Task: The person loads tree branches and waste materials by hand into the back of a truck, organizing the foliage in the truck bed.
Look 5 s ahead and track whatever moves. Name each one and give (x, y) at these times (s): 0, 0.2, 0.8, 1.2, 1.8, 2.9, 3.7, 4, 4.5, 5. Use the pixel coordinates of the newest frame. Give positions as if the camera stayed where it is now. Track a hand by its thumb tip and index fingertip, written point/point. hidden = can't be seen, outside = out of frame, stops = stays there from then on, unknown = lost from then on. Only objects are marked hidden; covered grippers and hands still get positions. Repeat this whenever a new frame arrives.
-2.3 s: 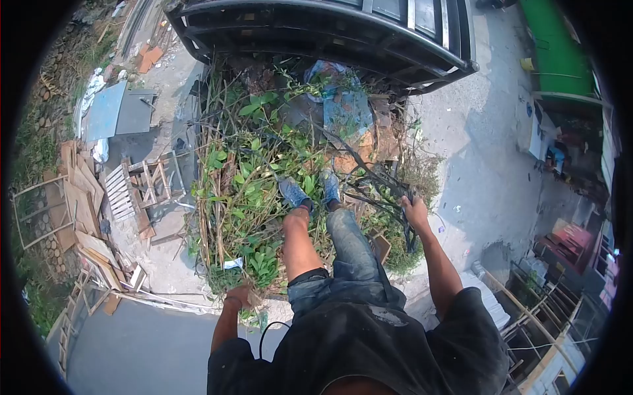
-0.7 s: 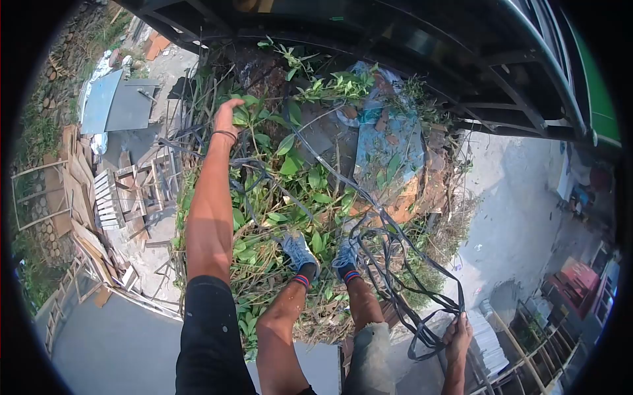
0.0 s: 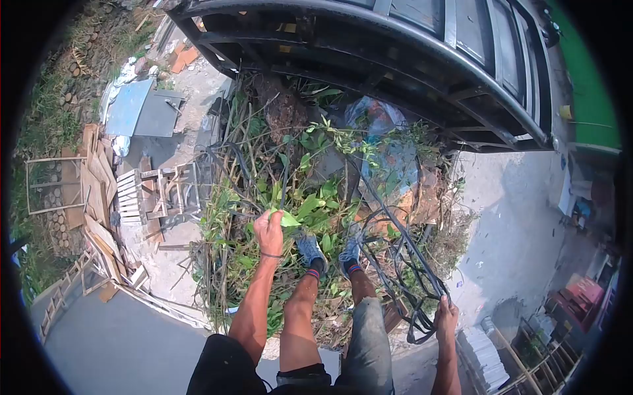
long black rubber strap: (405, 272) (396, 276) (409, 363) (396, 270) (425, 368) (436, 392) outside outside hidden outside
thin leafy twig: (341, 138) (350, 137) (317, 246) (272, 271) (159, 322) (255, 298) (321, 315) (330, 336) stops
left hand: (275, 214)/(279, 222) (253, 285)/(257, 290) (256, 384)/(253, 390) (243, 272)/(245, 272) outside (288, 310)/(290, 286) (303, 296)/(306, 272) outside/(454, 383) unknown
right hand: (445, 295)/(443, 310) (432, 271)/(430, 286) (437, 367)/(442, 382) (412, 240)/(412, 242) (484, 355)/(468, 370) outside unknown

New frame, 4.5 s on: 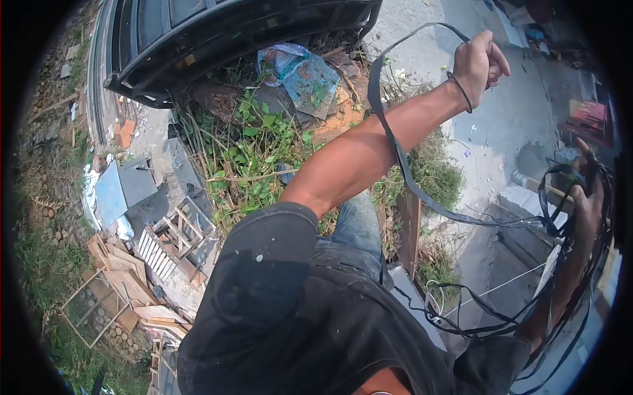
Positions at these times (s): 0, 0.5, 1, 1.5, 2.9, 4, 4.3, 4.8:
long black rubber strap: (559, 222) (529, 186) (522, 252) (526, 243) (548, 257) (548, 253) (599, 118) (499, 186)
left hand: (484, 34)/(504, 72) (423, 166)/(436, 126) (425, 177)/(429, 148) (527, 244)/(518, 221) (533, 269)/(528, 253) (531, 263)/(524, 257) (598, 112)/(596, 109) (475, 205)/(479, 193)
right hand: (568, 193)/(583, 148) (614, 221)/(608, 230) unknown

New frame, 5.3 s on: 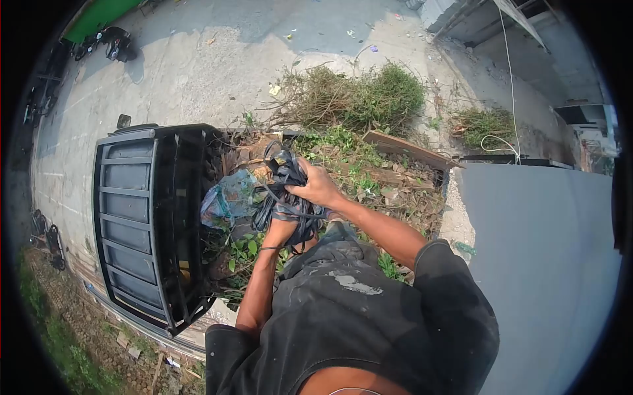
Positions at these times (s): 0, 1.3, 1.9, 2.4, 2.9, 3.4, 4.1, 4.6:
left hand: (296, 208)/(293, 200) (340, 295)/(337, 294) (325, 293)/(324, 290) (334, 299)/(331, 296) (340, 286)/(341, 283) (382, 290)/(380, 287) (400, 287)/(399, 284) (415, 300)/(419, 299)
right hand: (287, 190)/(294, 164) (288, 210)/(281, 199) (263, 214)/(256, 210) (274, 217)/(267, 212) (257, 248)/(255, 240) (299, 346)/(284, 338) (279, 323)/(275, 322) (268, 303)/(265, 303)

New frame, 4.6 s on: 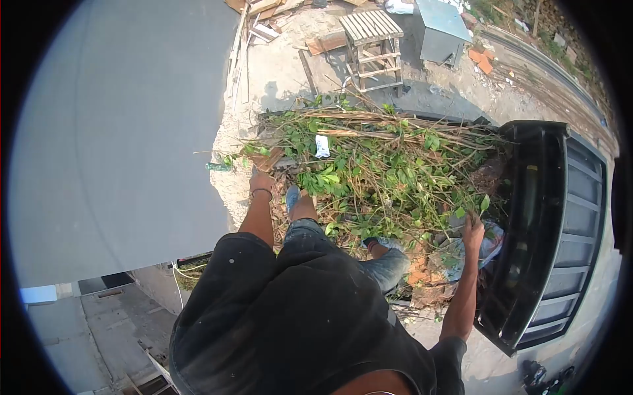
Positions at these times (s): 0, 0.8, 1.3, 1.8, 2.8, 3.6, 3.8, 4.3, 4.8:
bundle of wooden slats and sticks: (381, 126) (381, 126) (381, 126) (386, 142) (392, 149) (393, 148) (392, 153) (392, 153) (386, 152)
left hand: (270, 178)/(264, 179) (297, 137)/(292, 127) (348, 134)/(358, 110) (351, 135)/(358, 112) (351, 140)/(352, 134) (351, 136)/(352, 130) (353, 139)/(354, 132) (356, 150)/(355, 139) (385, 115)/(384, 101)
right hand: (467, 215)/(469, 210) (421, 173)/(429, 169) (404, 247)/(408, 248) (388, 252)/(393, 251) (379, 238)/(388, 241) (369, 128)/(369, 135) (377, 135)/(373, 130) (377, 139)/(372, 132) (372, 142)/(371, 141)

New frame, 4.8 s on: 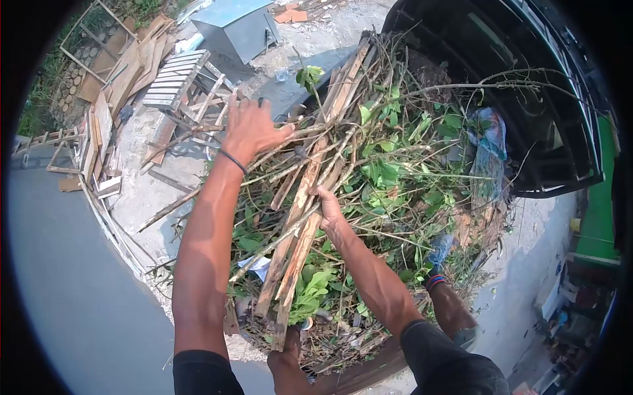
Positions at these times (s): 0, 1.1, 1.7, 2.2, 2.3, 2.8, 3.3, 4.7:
bundle of wooden slats and sticks: (316, 173) (411, 163) outside outside (428, 381) hidden hidden hidden
left hand: (291, 126)/(262, 109) (384, 224)/(351, 204) outside outside outside outside unknown
right hand: (312, 190)/(307, 188) (359, 208)/(338, 200) (340, 372)/(321, 363) outside/(342, 380) (358, 383)/(343, 369) outside unknown

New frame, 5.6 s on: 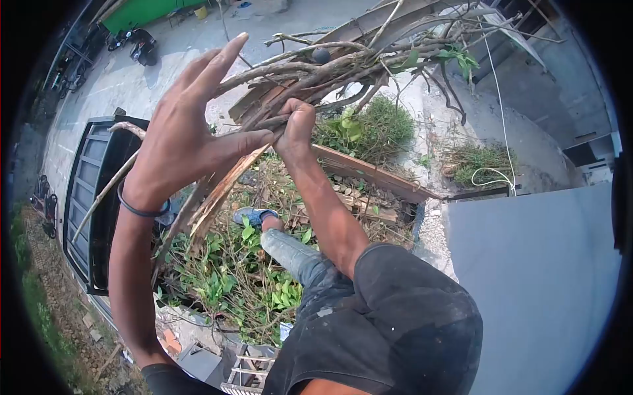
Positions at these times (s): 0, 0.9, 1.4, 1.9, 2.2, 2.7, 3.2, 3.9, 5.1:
long curved bare branch: hidden hidden (279, 316) (292, 343) (315, 359) outside outside outside (151, 373)
straight greenish branch: hidden hidden hidden (298, 304) (298, 304) (308, 306) (315, 306) (301, 384) (180, 330)
left hand: (260, 129)/(247, 46) (277, 325)/(266, 326) (335, 333)/(338, 337) (342, 342)/(346, 341) (386, 367)/(392, 362) (405, 394)/(408, 391) (434, 389)/(433, 384) outside (186, 369)/(185, 357)
right hand: (281, 107)/(284, 106) (317, 227)/(319, 225) (246, 251)/(245, 246) (246, 345)/(242, 343) (264, 334)/(266, 327) (336, 392)/(341, 381) (329, 317)/(311, 305) outside (230, 346)/(215, 341)

